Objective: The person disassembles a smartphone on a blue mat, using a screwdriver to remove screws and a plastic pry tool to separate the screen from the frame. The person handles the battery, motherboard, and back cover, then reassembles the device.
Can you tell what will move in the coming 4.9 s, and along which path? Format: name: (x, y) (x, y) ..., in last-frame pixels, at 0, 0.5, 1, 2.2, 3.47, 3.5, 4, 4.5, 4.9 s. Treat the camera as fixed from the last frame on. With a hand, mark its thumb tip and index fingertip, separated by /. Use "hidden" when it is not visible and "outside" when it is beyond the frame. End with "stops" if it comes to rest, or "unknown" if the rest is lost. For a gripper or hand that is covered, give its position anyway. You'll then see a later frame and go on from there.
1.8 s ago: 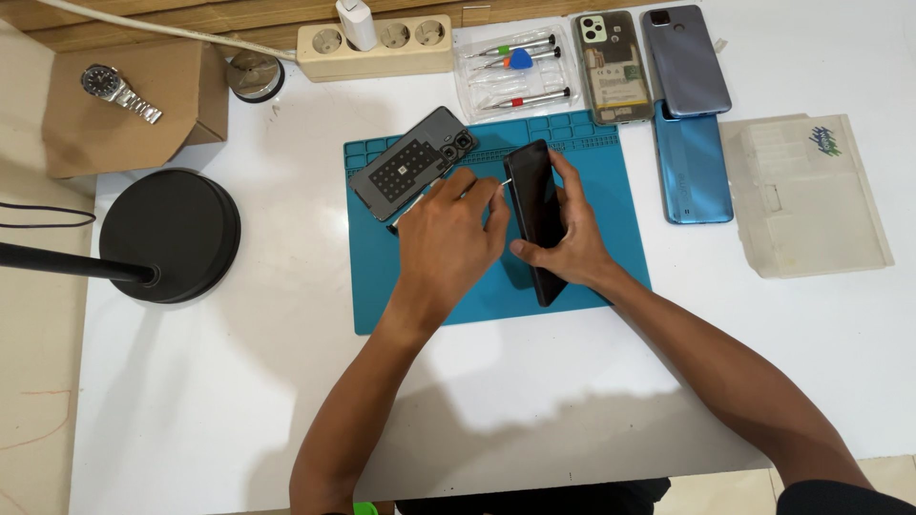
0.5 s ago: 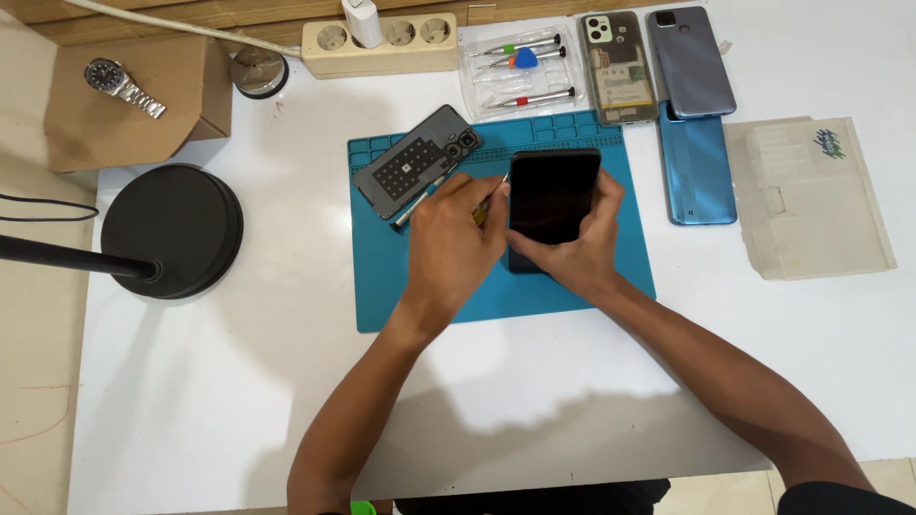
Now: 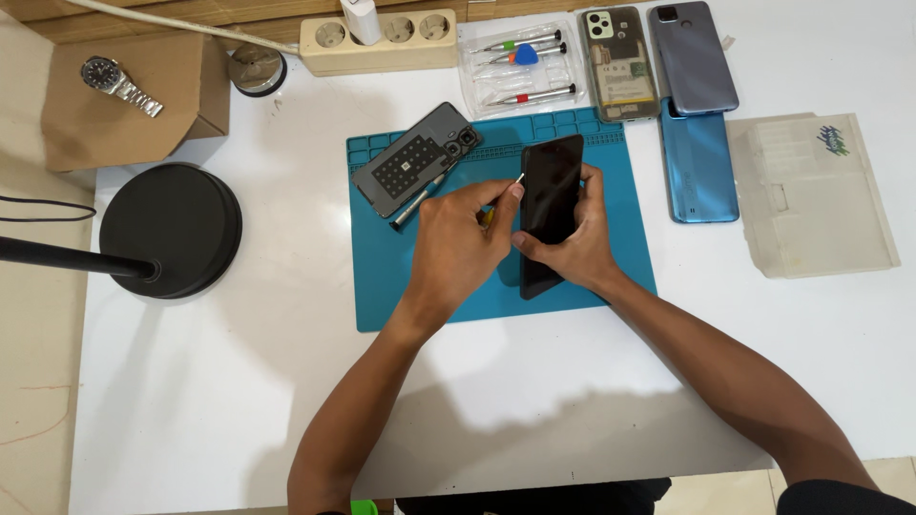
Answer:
black smartphone: (548, 212) (546, 214) (549, 206) (550, 226) (550, 231) (550, 232) (545, 233) (542, 210) (540, 209)
yellow-banded screwdriver: (490, 215) (484, 214) hidden (489, 206) (483, 205) (483, 206) (485, 217) (456, 194) (453, 192)
left hand: (519, 193)/(516, 188) (505, 203)/(504, 203) (497, 206)/(490, 183) (515, 183)/(518, 193) (513, 186)/(512, 211) (513, 186)/(512, 211) (504, 186)/(504, 225) (507, 175)/(501, 168) (490, 169)/(492, 169)
right hand: (516, 238)/(557, 170) (510, 244)/(555, 171) (504, 228)/(574, 183) (541, 238)/(539, 187) (543, 243)/(521, 200) (542, 243)/(521, 200) (537, 247)/(516, 196) (506, 231)/(556, 165) (501, 229)/(556, 162)

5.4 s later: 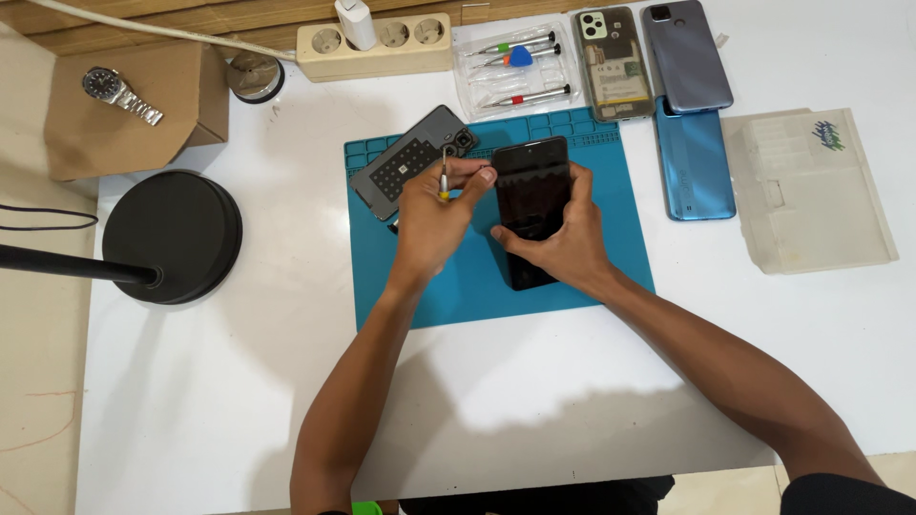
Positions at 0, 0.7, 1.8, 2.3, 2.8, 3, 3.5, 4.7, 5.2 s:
black smartphone: (532, 210) (533, 213) (539, 256) (528, 258) (538, 235) (541, 229) (553, 218) (538, 230) (527, 229)
yellow-banded screwdriver: (444, 190) (447, 189) (475, 135) (526, 113) (470, 139) (453, 193) hidden (426, 224) (426, 224)
small black SIM tray: (487, 164) (485, 166) (514, 144) (542, 131) stops
left hand: (491, 170)/(491, 162) (488, 175)/(487, 172) (510, 147)/(505, 140) (550, 124)/(540, 120) (472, 132)/(472, 129) (451, 203)/(453, 186) (494, 203)/(487, 186) (519, 241)/(565, 234) (500, 202)/(493, 184)
right hand: (497, 232)/(548, 166) (497, 236)/(547, 170) (547, 283)/(501, 238) (528, 290)/(491, 232) (529, 246)/(511, 199) (539, 236)/(513, 191) (556, 222)/(512, 171) (565, 194)/(558, 179) (545, 180)/(544, 181)

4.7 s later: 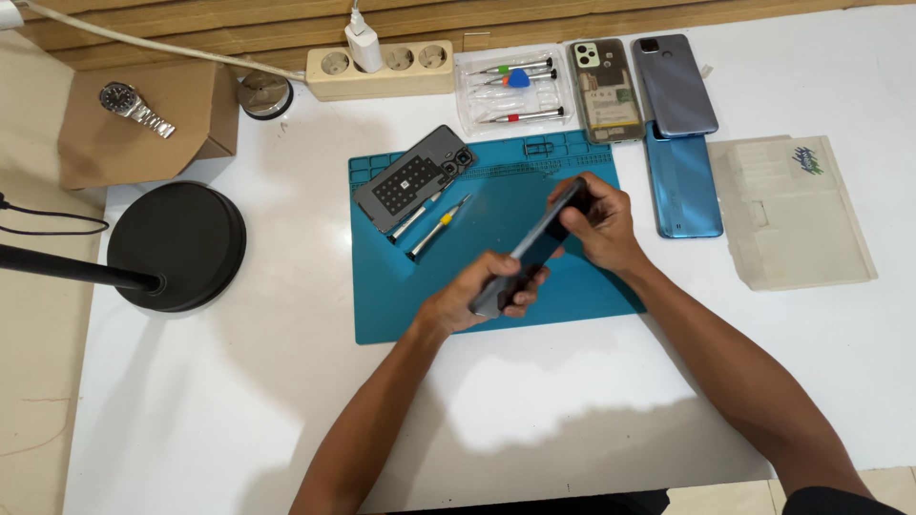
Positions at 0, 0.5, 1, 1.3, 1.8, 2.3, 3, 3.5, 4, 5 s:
black smartphone: (532, 248) (522, 247) (520, 247) (523, 252) (520, 251) (533, 249) (539, 254) (538, 259) (539, 261) (547, 265)
blue plastic pry pick: (518, 79) (518, 79) (518, 79) (518, 81) (508, 118) (506, 186) (525, 193) (533, 191) stops
left hand: (514, 258)/(559, 252) (496, 220)/(489, 202) (527, 75)/(514, 54) (536, 79)/(522, 57) (515, 113)/(524, 107) (506, 194)/(518, 184) (526, 203)/(530, 193) (540, 200)/(535, 192) (538, 201)/(535, 193) (542, 208)/(536, 196)
right hand: (559, 213)/(552, 199) (539, 199)/(539, 200) (543, 193)/(541, 192) (548, 197)/(543, 195) (553, 193)/(542, 193) (560, 184)/(551, 183) (555, 186)/(544, 182) (554, 190)/(546, 184) (555, 191)/(544, 188) (550, 198)/(547, 193)

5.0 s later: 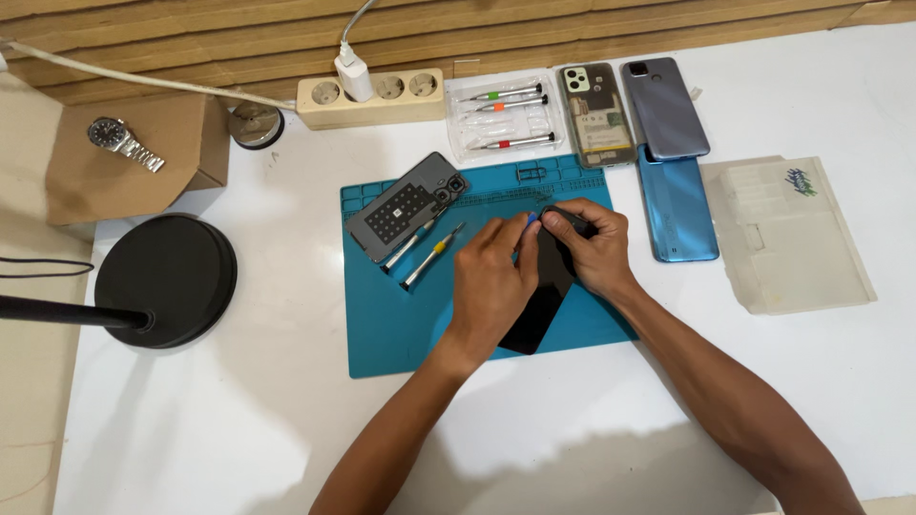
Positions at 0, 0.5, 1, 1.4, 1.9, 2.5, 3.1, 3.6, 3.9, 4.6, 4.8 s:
black smartphone: (545, 283) (549, 283) (545, 287) (541, 277) (539, 268) (544, 237) (543, 240) (542, 238) (543, 237) (525, 228) (521, 235)
blue plastic pry pick: (532, 219) (537, 221) (523, 246) (514, 264) (497, 280) (487, 241) (458, 249) (454, 249) (454, 250) (441, 248) (437, 248)
left hand: (538, 228)/(532, 217) (538, 234)/(532, 220) (527, 245)/(521, 234) (511, 269)/(505, 259) (496, 288)/(491, 277) (483, 250)/(485, 235) (461, 252)/(460, 242) (461, 251)/(460, 242) (461, 252)/(461, 242) (449, 252)/(449, 241) (445, 251)/(444, 237)
right hand: (546, 217)/(543, 211) (547, 216)/(546, 212) (543, 220)/(539, 219) (551, 209)/(546, 213) (568, 197)/(557, 207) (543, 227)/(580, 200) (557, 223)/(590, 207) (558, 220)/(594, 207) (558, 218)/(592, 206) (549, 229)/(575, 204) (546, 246)/(559, 226)

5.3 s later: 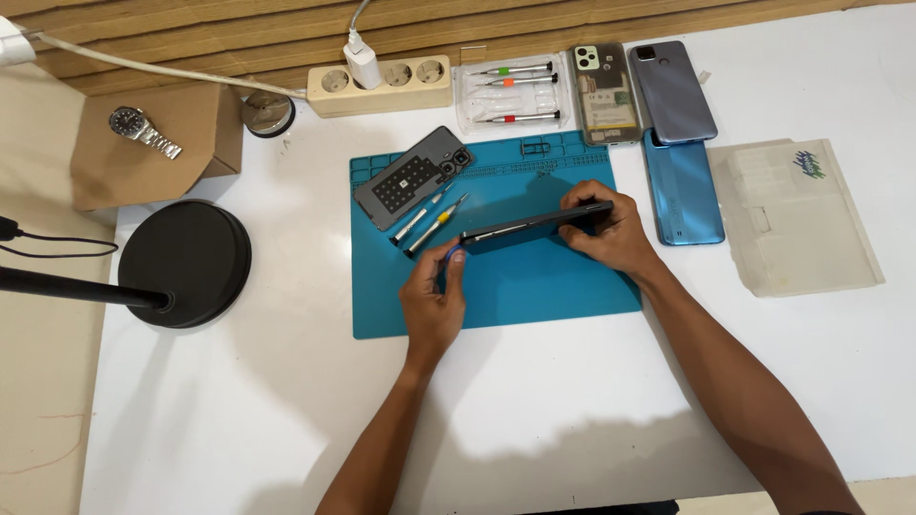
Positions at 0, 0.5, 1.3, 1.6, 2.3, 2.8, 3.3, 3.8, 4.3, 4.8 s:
black smartphone: (535, 223) (537, 225) (536, 229) (531, 229) (530, 233) (528, 232) (532, 232) (531, 230) (515, 204) (523, 239)
blue plastic pry pick: (454, 250) (459, 258) (457, 258) (457, 258) (456, 262) (454, 261) (457, 261) (458, 257) (433, 214) (515, 256)
left hand: (463, 256)/(463, 245) (467, 262)/(466, 250) (469, 254)/(453, 234) (468, 148)/(478, 133) (499, 142)/(495, 139) (523, 160)/(516, 163) (527, 157)/(532, 150) (439, 213)/(446, 212) (451, 208)/(443, 187) (510, 252)/(512, 244)
right hand: (565, 234)/(567, 216) (562, 233)/(559, 216) (582, 222)/(560, 217) (578, 219)/(561, 217) (576, 221)/(561, 220) (575, 222)/(561, 221) (578, 220)/(566, 219) (577, 214)/(565, 217) (546, 224)/(541, 213) (543, 273)/(514, 207)

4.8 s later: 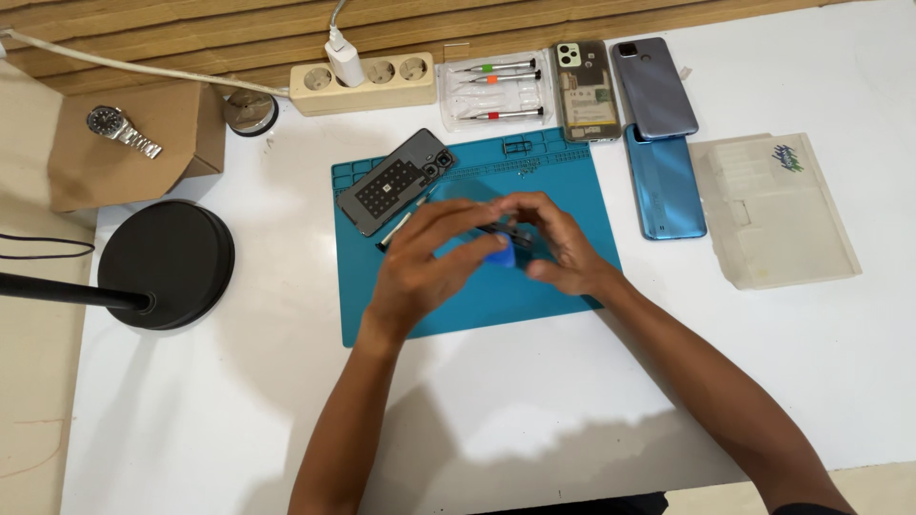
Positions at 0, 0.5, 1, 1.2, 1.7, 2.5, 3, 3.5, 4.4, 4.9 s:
black smartphone: (510, 236) (512, 233) (514, 231) (515, 229) (515, 224) (512, 222) (511, 220) (511, 218) (513, 215) (527, 224)
blue plastic pry pick: (502, 253) (523, 257) (510, 246) (495, 237) (480, 222) (462, 213) (461, 209) (460, 206) (462, 208) (477, 235)
left hand: (497, 250)/(499, 241) (507, 254)/(521, 247) (495, 243)/(504, 234) (485, 235)/(496, 223) (483, 221)/(479, 208) (469, 214)/(469, 203) (471, 210)/(468, 200) (472, 208)/(469, 199) (476, 211)/(472, 199) (493, 229)/(479, 223)
right hand: (530, 269)/(501, 205) (548, 239)/(476, 197) (541, 223)/(477, 207) (552, 214)/(475, 209) (557, 188)/(484, 204) (556, 190)/(497, 208) (560, 184)/(508, 218) (560, 178)/(529, 218) (564, 177)/(510, 199) (548, 204)/(514, 212)

